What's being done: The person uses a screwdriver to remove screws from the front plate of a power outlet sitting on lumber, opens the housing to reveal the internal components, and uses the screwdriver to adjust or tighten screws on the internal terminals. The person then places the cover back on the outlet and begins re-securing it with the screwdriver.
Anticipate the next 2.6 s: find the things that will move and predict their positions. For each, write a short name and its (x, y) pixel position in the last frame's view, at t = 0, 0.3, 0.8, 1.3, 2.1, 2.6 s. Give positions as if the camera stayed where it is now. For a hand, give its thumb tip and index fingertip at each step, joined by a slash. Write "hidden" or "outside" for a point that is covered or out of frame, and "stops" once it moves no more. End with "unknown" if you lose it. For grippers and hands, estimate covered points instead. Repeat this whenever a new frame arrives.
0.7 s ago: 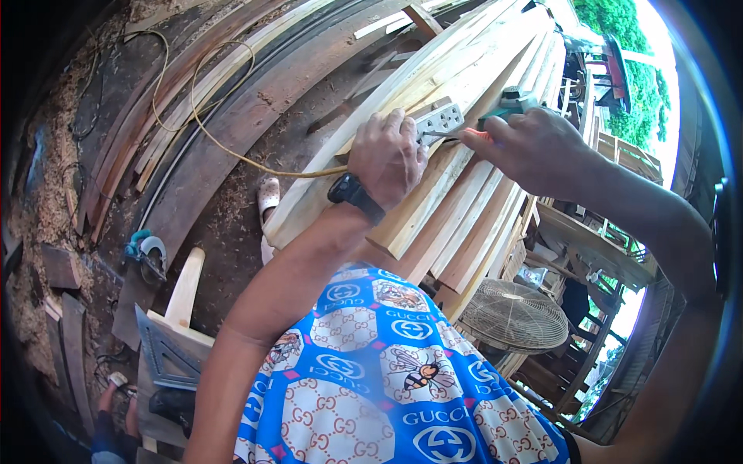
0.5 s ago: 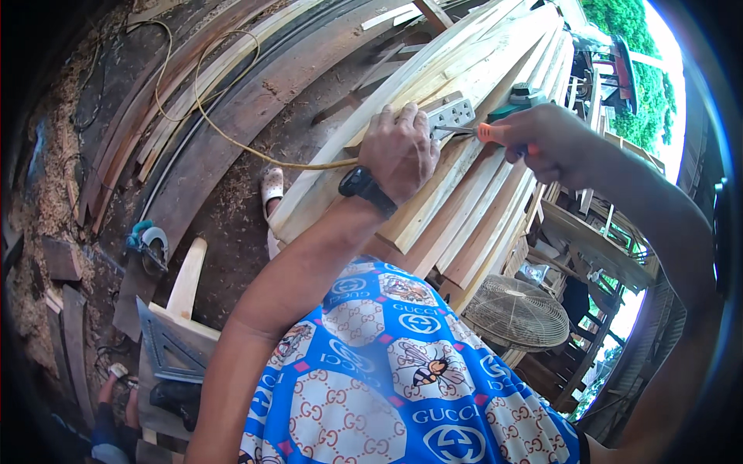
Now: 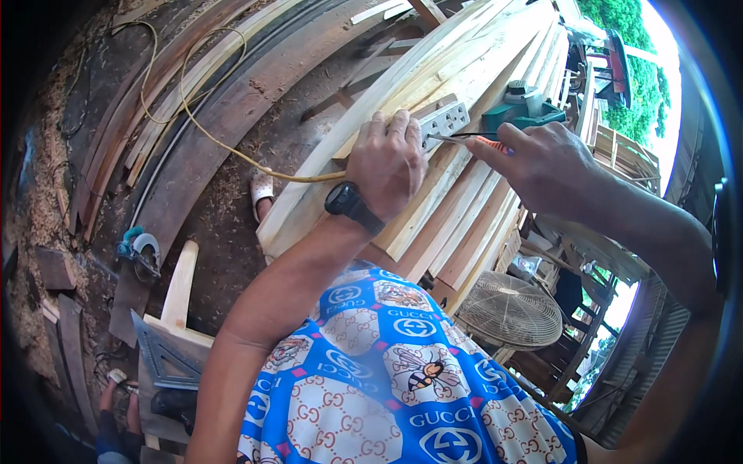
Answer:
orange-handled screwdriver: (482, 143) (485, 150) (485, 156) (481, 157) (483, 161) (482, 155)
right hand: (507, 166)/(478, 139) (492, 161)/(483, 151) (510, 184)/(488, 149) (509, 179)/(486, 151) (512, 188)/(488, 154) (503, 178)/(483, 150)

